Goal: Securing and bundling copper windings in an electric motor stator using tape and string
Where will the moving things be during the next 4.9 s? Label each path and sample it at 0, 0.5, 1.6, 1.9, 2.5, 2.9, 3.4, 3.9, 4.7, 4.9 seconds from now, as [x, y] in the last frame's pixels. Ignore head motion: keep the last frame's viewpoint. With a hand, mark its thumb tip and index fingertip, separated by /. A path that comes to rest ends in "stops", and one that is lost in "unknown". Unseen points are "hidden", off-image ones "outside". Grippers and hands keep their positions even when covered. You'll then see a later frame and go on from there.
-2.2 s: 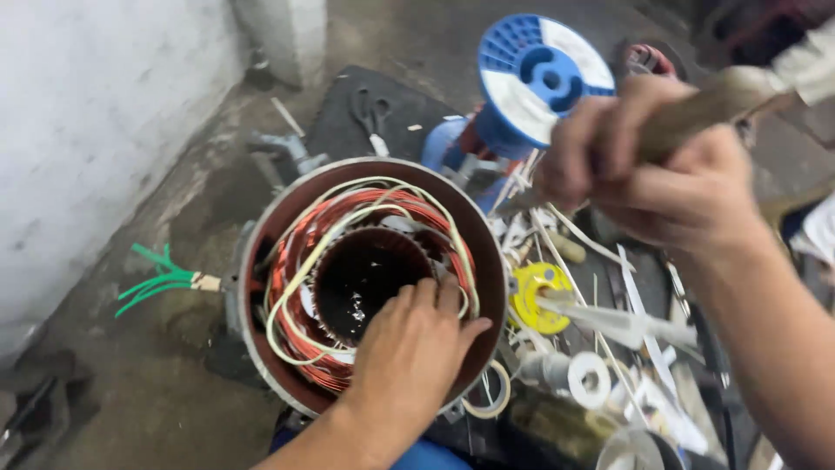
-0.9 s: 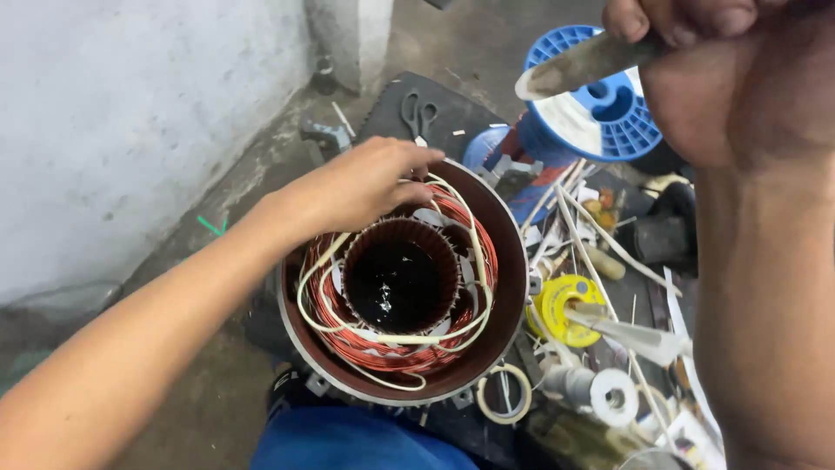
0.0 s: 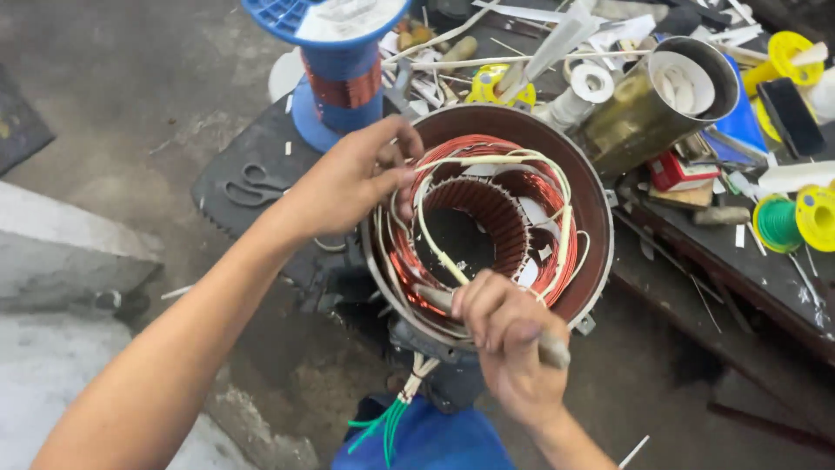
flat pointed wooden stick tool: [493, 324] [500, 314] [504, 219] [490, 223] [505, 236] [509, 228] [471, 243] [426, 228] [580, 442] hidden
cream sleeved lead wires: [496, 161] [542, 158] [553, 209] [550, 207] [555, 200] [554, 207] [549, 202] [548, 196] [560, 174] [560, 174]
left hand: [415, 178]/[419, 168] [404, 207]/[406, 200] [403, 230]/[384, 218] [394, 216]/[385, 205] [376, 207]/[378, 191] [378, 219]/[377, 202] [364, 194]/[377, 190] [376, 165]/[382, 177] [428, 168]/[445, 134] [428, 172]/[448, 138]
right hand: [532, 339]/[489, 358] [552, 302]/[514, 324] [486, 189]/[486, 235] [467, 194]/[469, 236] [495, 211]/[483, 255] [493, 193]/[486, 245] [463, 206]/[442, 244] [426, 182]/[408, 223] [578, 424]/[608, 434] [535, 378]/[544, 365]

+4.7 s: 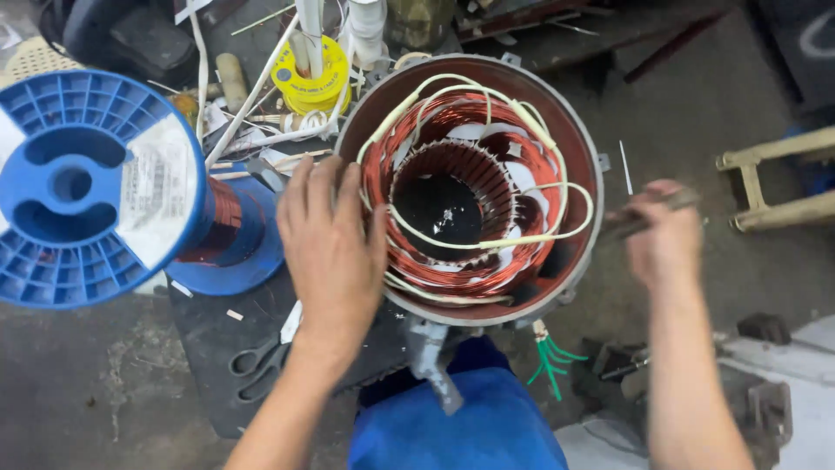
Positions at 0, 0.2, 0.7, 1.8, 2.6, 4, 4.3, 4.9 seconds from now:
left hand: [379, 204]/[357, 167] [377, 204]/[354, 163] [362, 206]/[340, 164] [390, 197]/[354, 165] [364, 215]/[349, 160] [399, 137]/[383, 106] [406, 130]/[381, 108] [389, 146]/[358, 91]
right hand: [632, 205]/[654, 187] [563, 208]/[555, 194] [532, 193]/[526, 181] [378, 93]/[352, 112] [431, 82]/[392, 105] [463, 127]/[433, 83] [457, 121]/[455, 98] [509, 60]/[472, 36]

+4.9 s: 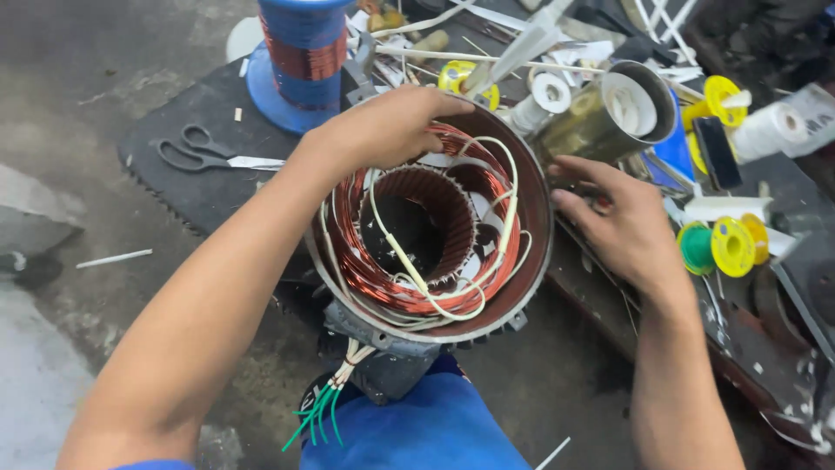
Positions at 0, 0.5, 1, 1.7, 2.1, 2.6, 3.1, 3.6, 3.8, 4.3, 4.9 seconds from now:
flat pointed wooden stick tool: hidden hidden hidden hidden hidden hidden hidden [643, 399] [592, 274] [524, 215] [504, 222]
cream sleeved lead wires: [444, 294] [444, 294] [471, 263] [457, 290] [438, 298] [371, 240] [396, 299] [425, 309] [431, 303] [414, 295] [406, 307]
left hand: [438, 144]/[468, 101] [384, 225]/[366, 204] [383, 260]/[378, 242] [398, 285]/[366, 258] [384, 287]/[351, 268] [330, 198]/[341, 179] [364, 314]/[367, 307] [352, 302]/[381, 310] [367, 305]/[392, 307] [388, 304]/[410, 288] [369, 299]/[373, 301]
right hand: [553, 195]/[554, 159] [539, 182]/[497, 184] [508, 217]/[486, 193] [454, 311]/[455, 293] [446, 296]/[456, 288] [543, 345]/[543, 333] [462, 354]/[464, 350] [685, 404]/[679, 398] [627, 279]/[609, 244] [551, 212]/[529, 228] [515, 207]/[504, 234]

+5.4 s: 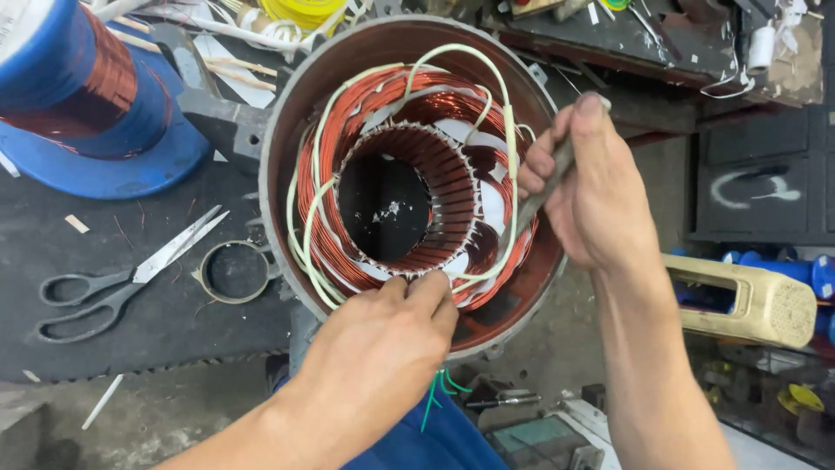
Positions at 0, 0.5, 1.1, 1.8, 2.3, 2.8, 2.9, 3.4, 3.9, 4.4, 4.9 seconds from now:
flat pointed wooden stick tool: [555, 170] [570, 185] [592, 207] [592, 223] [596, 255] [592, 256] [602, 257] [596, 251] [623, 264] [538, 340] [475, 345]
cream sleeved lead wires: [463, 281] [460, 286] [447, 294] [445, 294] [407, 310] [404, 308] [415, 307] [410, 300] [420, 293] [400, 315] [369, 310]
left hand: [415, 328]/[425, 329] [409, 346]/[413, 353] [402, 367]/[398, 362] [374, 345]/[385, 319] [353, 321]/[317, 307] [329, 285]/[313, 244] [329, 295]/[321, 245] [319, 220]/[295, 194] [330, 231]/[318, 183] [311, 295]/[329, 306] [300, 245]/[291, 231]
right hand: [593, 99]/[557, 136] [621, 142]/[582, 161] [623, 203]/[589, 210] [660, 209]/[610, 215] [639, 259]/[602, 242] [622, 256]/[597, 242] [637, 264]/[601, 245] [635, 258]/[598, 245] [660, 266]/[622, 266] [519, 345]/[486, 303] [441, 356]/[421, 308]

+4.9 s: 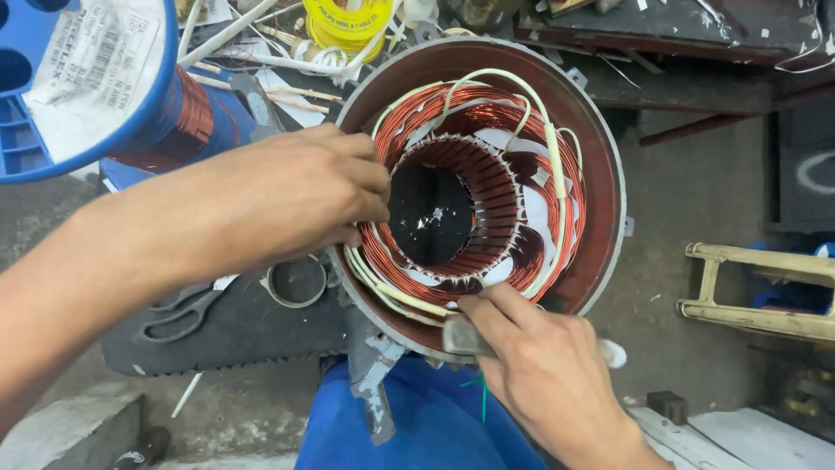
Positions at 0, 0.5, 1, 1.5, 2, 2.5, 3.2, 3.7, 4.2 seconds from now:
flat pointed wooden stick tool: [528, 343] [532, 380] [531, 407] [747, 241] [586, 169] [576, 213] [573, 273] [544, 233] [658, 230]
cream sleeved lead wires: [424, 308] [427, 305] [427, 313] [469, 313] [410, 170] [375, 201] [368, 193] [376, 252] [355, 199]
left hand: [361, 249]/[353, 237] [353, 206]/[345, 214] [363, 205]/[376, 219] [558, 237]/[599, 226] [508, 237]/[498, 253] [439, 322]/[418, 312] [390, 290]/[370, 289] [366, 261]/[341, 263] [407, 300]/[390, 299]
right hand: [494, 353]/[473, 307] [486, 382]/[458, 316] [493, 420]/[461, 345] outside/[828, 206] [570, 164]/[574, 170] [577, 216]/[562, 227] [524, 267]/[537, 318] [537, 201]/[558, 257] [648, 207]/[665, 257]

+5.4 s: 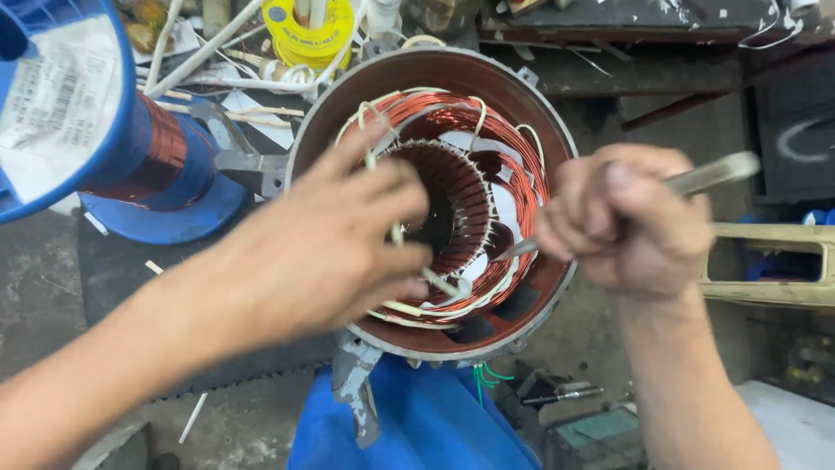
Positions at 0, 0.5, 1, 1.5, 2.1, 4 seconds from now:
flat pointed wooden stick tool: [633, 205] [524, 217] [491, 221] [501, 229] [533, 212] [521, 255]
cream sleeved lead wires: [391, 235] [347, 246] [336, 183] [353, 228] [346, 223] [327, 259]
left hand: [415, 286]/[409, 263] [422, 331]/[414, 320] [390, 284]/[382, 274] [382, 321]/[365, 309] [419, 302]/[391, 306] [369, 353]/[347, 347]
right hand: [599, 189]/[606, 238] [469, 245]/[499, 274] [467, 186]/[488, 224] [491, 200]/[506, 242] [475, 223]/[510, 258] [481, 239]/[501, 290]

